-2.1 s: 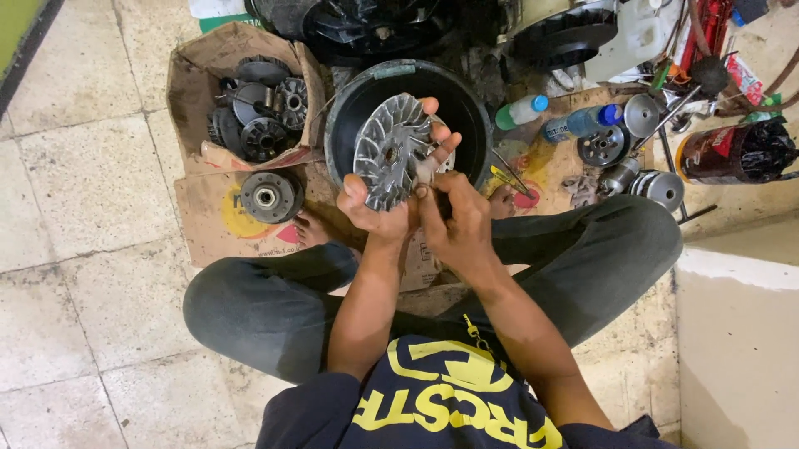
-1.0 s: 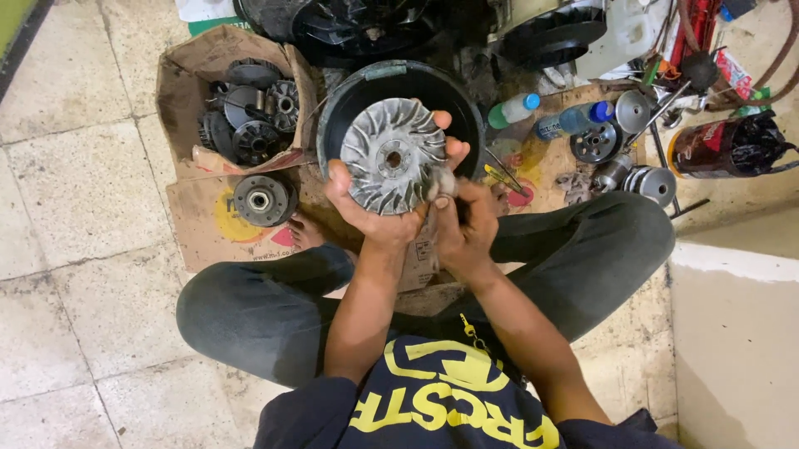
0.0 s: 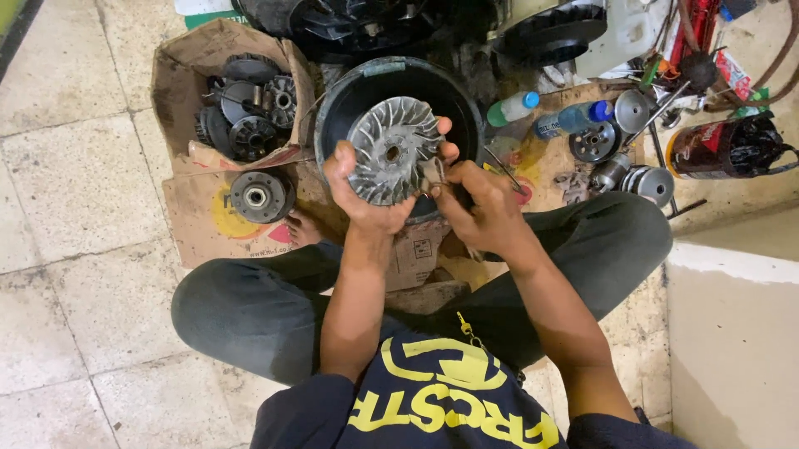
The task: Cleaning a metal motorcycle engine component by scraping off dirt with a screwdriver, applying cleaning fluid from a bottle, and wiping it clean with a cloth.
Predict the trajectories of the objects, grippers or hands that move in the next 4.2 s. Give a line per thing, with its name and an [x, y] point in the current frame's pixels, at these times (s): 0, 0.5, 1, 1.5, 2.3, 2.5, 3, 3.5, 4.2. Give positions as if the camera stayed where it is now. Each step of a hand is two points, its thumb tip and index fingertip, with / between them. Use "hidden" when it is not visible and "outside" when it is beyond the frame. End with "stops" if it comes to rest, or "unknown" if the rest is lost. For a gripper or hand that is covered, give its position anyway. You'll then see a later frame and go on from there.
finned metal pulley disc: [393, 151] [393, 150] [400, 148] [362, 142] [383, 155] [374, 149] [408, 157] [399, 153] [411, 150]
small beige cloth strip: [433, 175] [447, 182] [434, 165] [427, 181] [435, 190] [458, 186] [445, 177] [451, 180] [435, 179]
left hand: [339, 144]/[416, 106] [332, 134]/[415, 99] [348, 151]/[413, 107] [319, 159]/[365, 86] [326, 163]/[387, 94] [324, 158]/[387, 93] [365, 164]/[426, 104] [349, 143]/[420, 101] [378, 193]/[418, 93]
right hand: [436, 188]/[442, 188] [453, 198]/[461, 190] [439, 177]/[438, 181] [434, 198]/[438, 193] [440, 203]/[447, 197] [461, 201]/[468, 196] [445, 190]/[452, 188] [459, 194]/[464, 183] [437, 186]/[439, 193]

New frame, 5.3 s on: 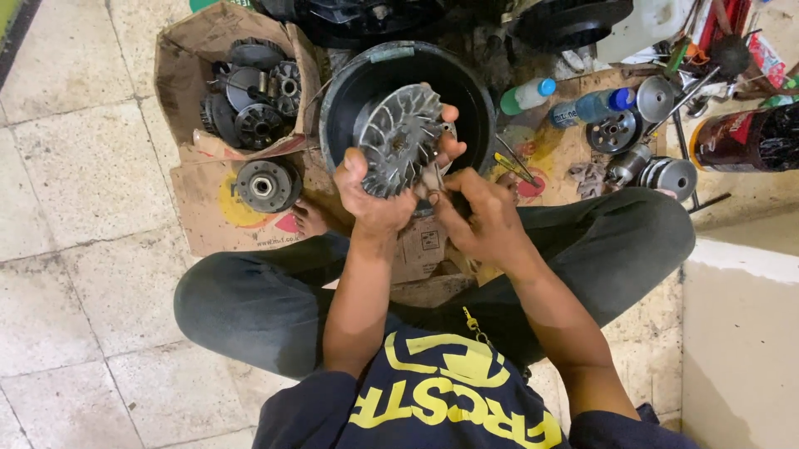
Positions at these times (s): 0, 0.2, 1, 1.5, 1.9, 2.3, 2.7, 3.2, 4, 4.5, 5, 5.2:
finned metal pulley disc: [399, 140] [411, 141] [427, 142] [410, 139] [413, 138] [382, 134] [404, 137] [392, 136] [399, 139] [420, 158] stops
small beige cloth strip: [432, 181] [445, 172] [439, 164] [450, 169] [446, 158] [435, 176] [435, 165] [455, 168] [462, 173] [455, 172] [453, 175] [457, 180]
left hand: [337, 139]/[430, 100] [368, 143]/[430, 99] [403, 166]/[429, 91] [358, 133]/[429, 101] [367, 146]/[434, 102] [330, 168]/[409, 88] [339, 171]/[426, 105] [321, 161]/[427, 106] [339, 143]/[421, 102] [403, 187]/[403, 166] [408, 188]/[400, 167] [411, 193]/[397, 170]
right hand: [435, 196]/[439, 194] [443, 182]/[448, 185] [445, 177]/[444, 179] [453, 192]/[458, 184] [451, 170]/[449, 173] [437, 184]/[438, 186] [441, 177]/[446, 175] [454, 183]/[460, 173] [464, 188]/[472, 182] [462, 187]/[468, 176] [461, 188]/[472, 181] [462, 187]/[473, 182]

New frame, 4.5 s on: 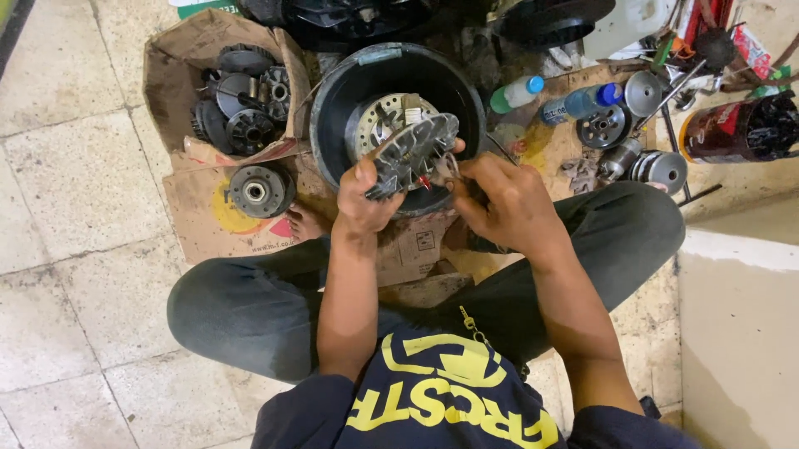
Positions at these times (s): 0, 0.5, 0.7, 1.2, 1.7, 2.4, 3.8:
finned metal pulley disc: [411, 155] [411, 157] [414, 159] [385, 147] [402, 150] [414, 139] [453, 165]
small beige cloth strip: [447, 168] [446, 171] [449, 176] [461, 175] [452, 166] [425, 144] [514, 103]
left hand: [396, 184]/[394, 163] [402, 185]/[393, 165] [404, 191]/[388, 168] [344, 165]/[369, 109] [391, 173]/[368, 136] [346, 139]/[418, 116] [484, 226]/[379, 107]
right hand: [455, 183]/[461, 172] [454, 184]/[465, 177] [456, 183]/[466, 177] [465, 186]/[476, 179] [456, 172]/[469, 173] [434, 161]/[439, 150] [513, 113]/[513, 116]

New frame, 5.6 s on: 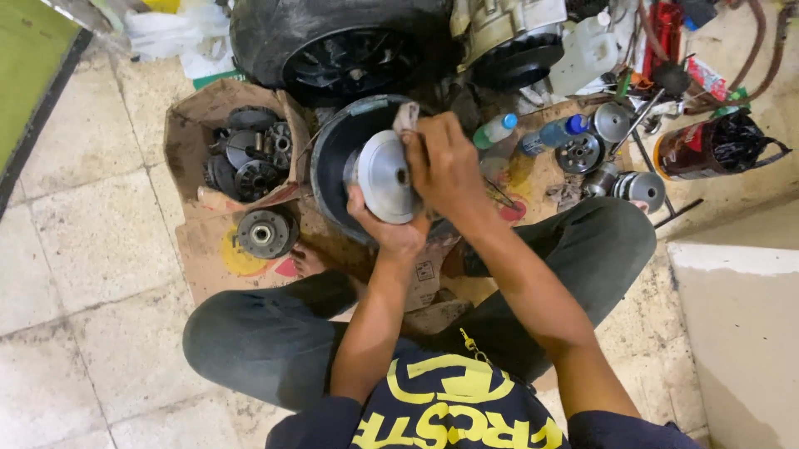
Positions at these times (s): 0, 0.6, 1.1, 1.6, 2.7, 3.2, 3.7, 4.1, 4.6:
finned metal pulley disc: [388, 177] [401, 177] [443, 174] [501, 192] [575, 151] [581, 159] stops
small beige cloth strip: [406, 118] [411, 161] hidden hidden [515, 199] stops
left hand: [393, 189]/[362, 172] [340, 189]/[375, 155] [366, 176]/[413, 154] [447, 183]/[459, 188] [480, 238]/[483, 236] [406, 242]/[406, 232] unknown
right hand: [413, 131]/[416, 132] [404, 174]/[410, 165] [519, 182]/[520, 171] [500, 220]/[506, 182] [540, 180]/[573, 147] [547, 183]/[582, 155] [675, 193]/[681, 192] [651, 218]/[630, 195] [504, 208]/[518, 177]

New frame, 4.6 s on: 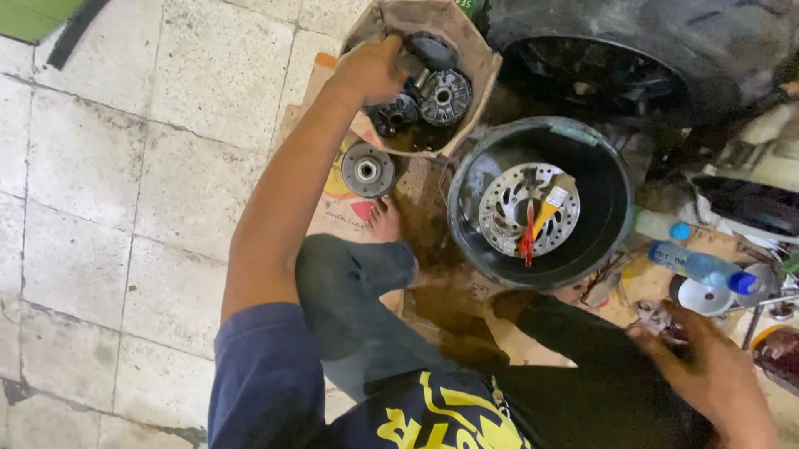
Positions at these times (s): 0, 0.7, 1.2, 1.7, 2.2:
ribbed metal variator housing: [395, 112] [395, 112] [387, 111] [430, 126] [673, 346]
left hand: [396, 73]/[393, 54] [369, 93]/[372, 84] [370, 113]/[374, 112] [398, 108]/[397, 90] [536, 225]/[538, 212]
right hand: [636, 336]/[666, 311] [610, 320]/[626, 305] [605, 316]/[617, 300] [623, 331]/[635, 301] [629, 368]/[685, 315]

